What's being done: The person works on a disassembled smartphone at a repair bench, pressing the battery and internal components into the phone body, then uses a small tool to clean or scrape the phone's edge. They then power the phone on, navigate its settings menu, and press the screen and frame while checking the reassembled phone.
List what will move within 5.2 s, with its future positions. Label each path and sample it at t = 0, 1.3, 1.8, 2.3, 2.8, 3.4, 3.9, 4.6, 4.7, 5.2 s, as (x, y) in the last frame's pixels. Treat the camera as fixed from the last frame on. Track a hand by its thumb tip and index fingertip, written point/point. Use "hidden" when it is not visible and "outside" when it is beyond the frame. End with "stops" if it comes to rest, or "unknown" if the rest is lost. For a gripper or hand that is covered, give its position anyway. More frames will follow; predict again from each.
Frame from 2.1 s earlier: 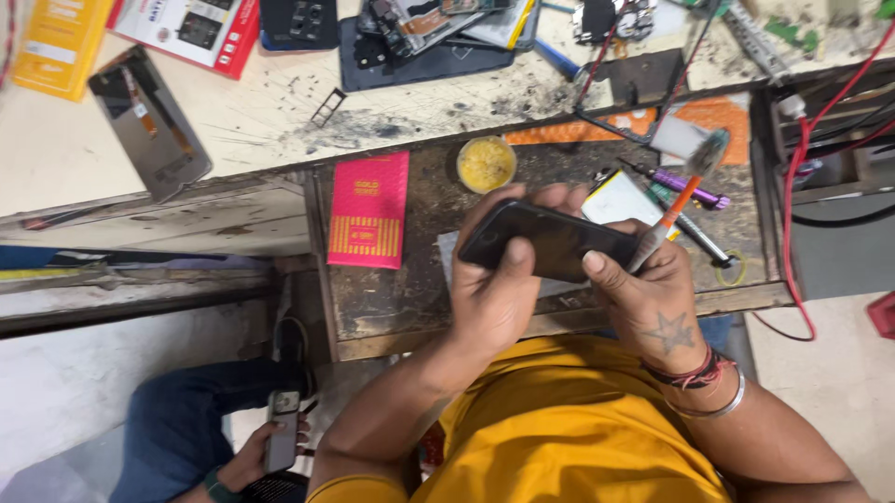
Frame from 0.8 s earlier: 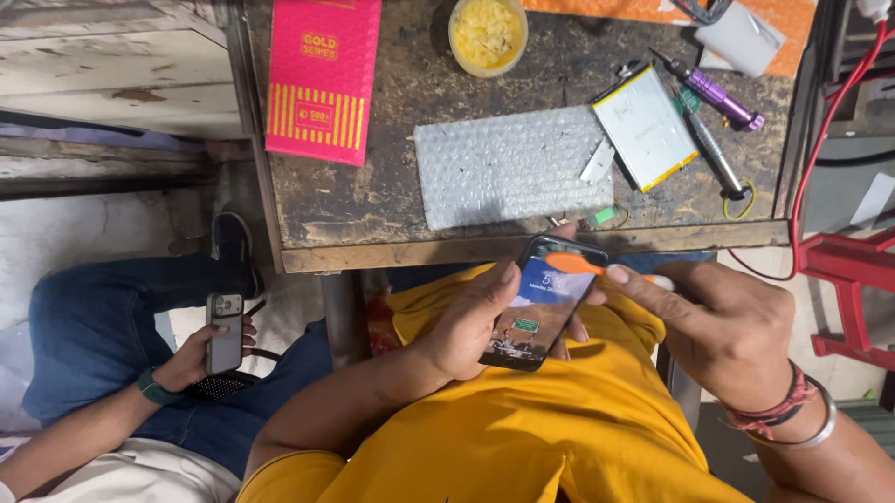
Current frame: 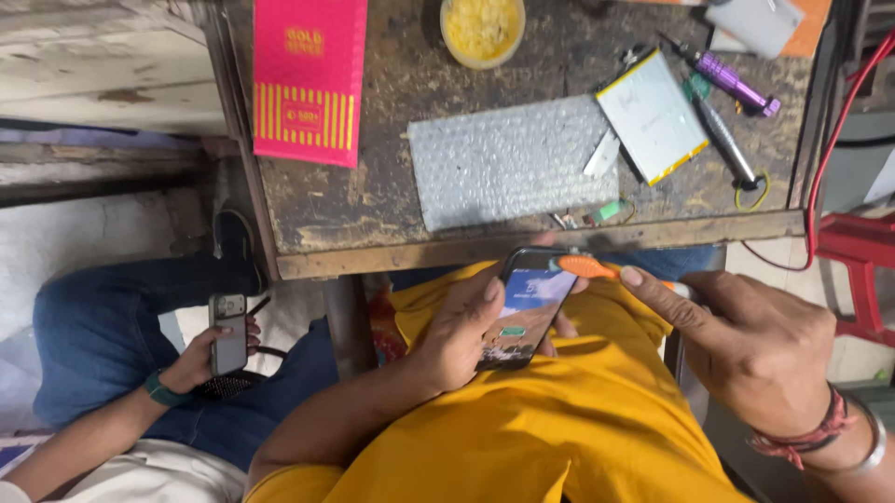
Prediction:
orange toothbrush: (661, 286) (651, 285) (637, 283) (636, 280) (631, 280) (632, 291) (621, 293) (633, 290) (640, 290) (627, 293)
left hand: (496, 283)/(552, 240) (487, 272)/(530, 220) (494, 277)/(537, 225) (495, 280)/(536, 232) (500, 286)/(540, 236) (492, 285)/(532, 233) (492, 289)/(533, 239) stops
right hand: (687, 321)/(627, 273) (660, 302)/(605, 268) (625, 313)/(591, 269) (625, 303)/(583, 266) (624, 302)/(575, 268) (632, 308)/(597, 282) (616, 316)/(580, 280) (640, 315)/(588, 280) (643, 307)/(592, 277) (620, 311)/(578, 285)

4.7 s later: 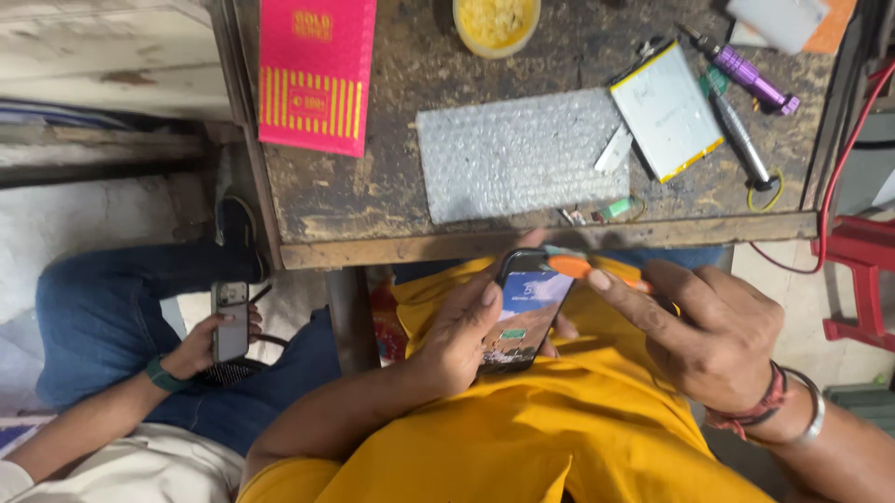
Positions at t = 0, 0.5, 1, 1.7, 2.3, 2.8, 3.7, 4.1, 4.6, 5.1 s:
black smartphone: (526, 312) (529, 312) (481, 250) (556, 65) (526, 49) (524, 53) (527, 59) stops
orange toothbrush: (646, 288) (633, 290) (748, 109) (686, 41) stops
left hand: (487, 289)/(533, 235) (493, 285)/(538, 231) (423, 223)/(494, 157) outside outside outside outside outside outside outside
right hand: (648, 306)/(598, 274) (625, 309)/(584, 281) (750, 146)/(715, 99) (670, 126)/(688, 98) (542, 151)/(540, 103) (515, 157)/(520, 95) (513, 152)/(531, 53) (512, 152)/(530, 52) (514, 160)/(526, 72) (516, 155)/(520, 85)

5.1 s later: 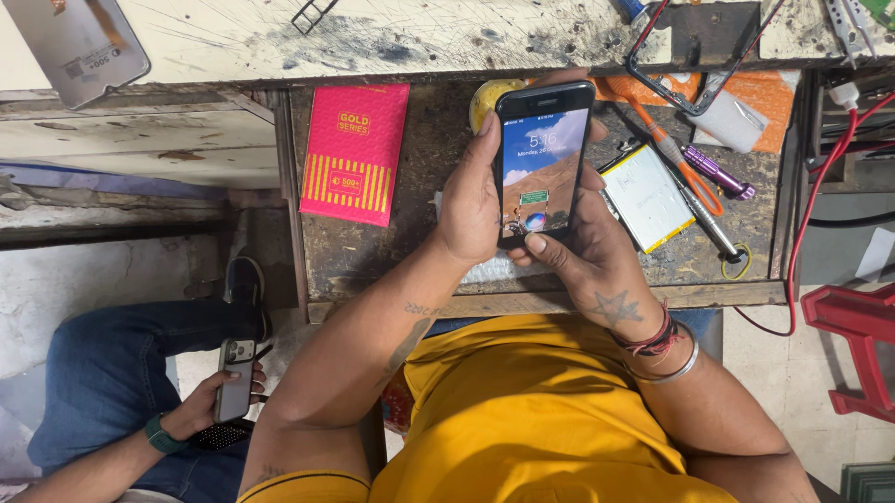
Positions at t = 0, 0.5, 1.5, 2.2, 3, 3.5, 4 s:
black smartphone: (541, 165) (541, 168) (536, 177) (537, 177) (542, 181) stops
left hand: (486, 114)/(566, 91) (486, 114)/(568, 88) (469, 111)/(564, 94) (472, 114)/(564, 93) (480, 119)/(573, 100) (483, 120)/(572, 102) (485, 125)/(576, 106)
right hand: (530, 236)/(532, 180) (534, 246)/(541, 185) (530, 253)/(533, 190) (532, 248)/(535, 198) (538, 240)/(532, 203) (542, 246)/(535, 196) (534, 241)/(529, 212)

